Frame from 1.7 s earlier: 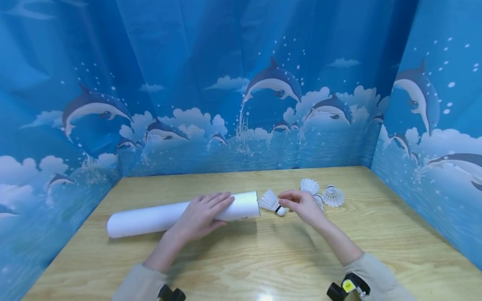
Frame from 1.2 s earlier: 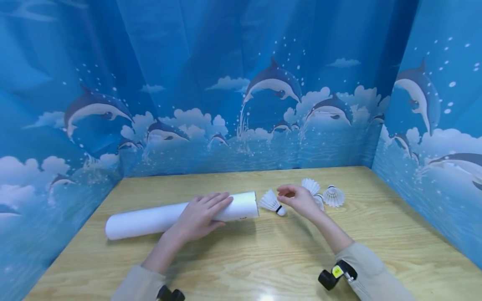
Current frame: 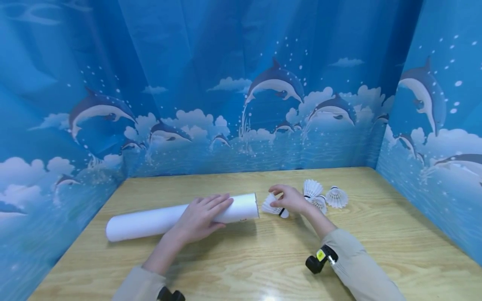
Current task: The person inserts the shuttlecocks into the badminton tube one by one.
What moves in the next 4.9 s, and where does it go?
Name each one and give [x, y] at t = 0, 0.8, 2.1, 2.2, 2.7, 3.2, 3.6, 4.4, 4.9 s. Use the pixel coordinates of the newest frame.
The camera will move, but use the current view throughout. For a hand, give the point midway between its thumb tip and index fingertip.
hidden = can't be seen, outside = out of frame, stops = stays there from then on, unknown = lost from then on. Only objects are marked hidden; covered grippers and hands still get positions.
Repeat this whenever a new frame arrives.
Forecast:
white feather shuttlecock: [274, 207] [280, 210] [280, 199] [277, 198] [268, 199] [266, 199] stops
right hand: [269, 198] [280, 201] [289, 197] [286, 197] [277, 198] [273, 199] [272, 199] [269, 202] [266, 202]

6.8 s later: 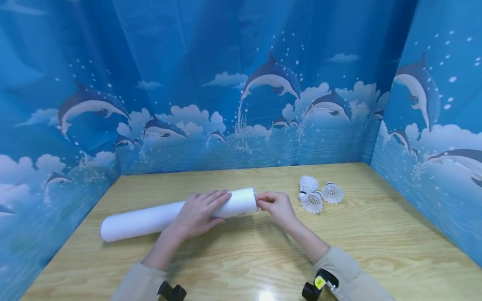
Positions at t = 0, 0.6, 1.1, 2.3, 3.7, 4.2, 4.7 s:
white feather shuttlecock: [313, 201] [313, 201] [313, 201] [313, 204] [315, 206] [306, 209] [295, 206]
right hand: [256, 202] [254, 202] [259, 198] [311, 190] [320, 201] [314, 204] [301, 200]

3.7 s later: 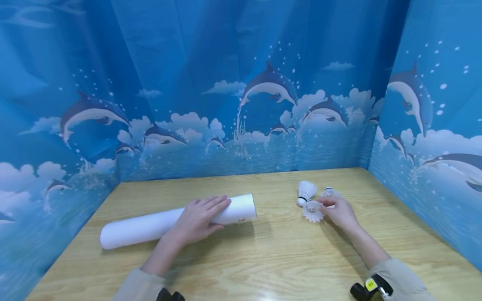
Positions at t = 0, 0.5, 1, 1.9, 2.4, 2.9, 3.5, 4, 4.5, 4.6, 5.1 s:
white feather shuttlecock: [313, 211] [305, 214] [294, 210] [265, 204] [261, 205] [259, 206] [256, 205] hidden hidden hidden hidden
right hand: [319, 206] [312, 209] [300, 204] [268, 201] [262, 202] [261, 202] [257, 203] [256, 204] [256, 204] [256, 204] [264, 201]

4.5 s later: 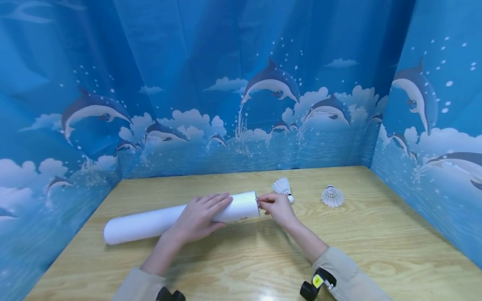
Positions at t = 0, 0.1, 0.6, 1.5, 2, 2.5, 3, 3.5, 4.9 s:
white feather shuttlecock: [332, 196] [332, 196] [332, 196] [332, 196] [332, 196] [332, 196] [331, 196] [327, 197] [295, 205]
right hand: [257, 202] [257, 202] [265, 200] [306, 190] [336, 190] [345, 193] [338, 193] [336, 194] [302, 197]

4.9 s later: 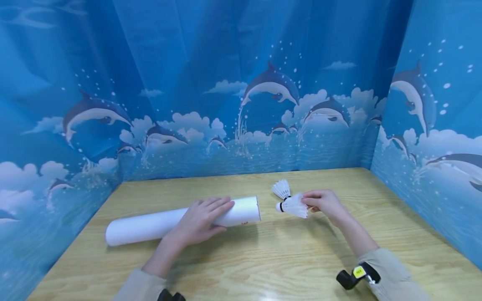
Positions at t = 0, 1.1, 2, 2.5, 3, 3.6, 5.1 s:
white feather shuttlecock: [294, 207] [268, 209] [263, 210] [261, 210] hidden hidden hidden
right hand: [301, 199] [272, 203] [265, 204] [260, 205] [259, 204] [259, 204] [287, 184]

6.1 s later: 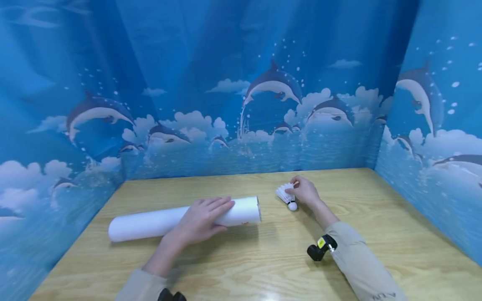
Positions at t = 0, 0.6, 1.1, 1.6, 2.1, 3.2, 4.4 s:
white feather shuttlecock: [287, 196] [292, 200] [293, 205] [293, 209] [282, 205] [262, 205] [258, 204]
right hand: [289, 188] [297, 192] [301, 199] [304, 206] [294, 207] [268, 210] [259, 209]

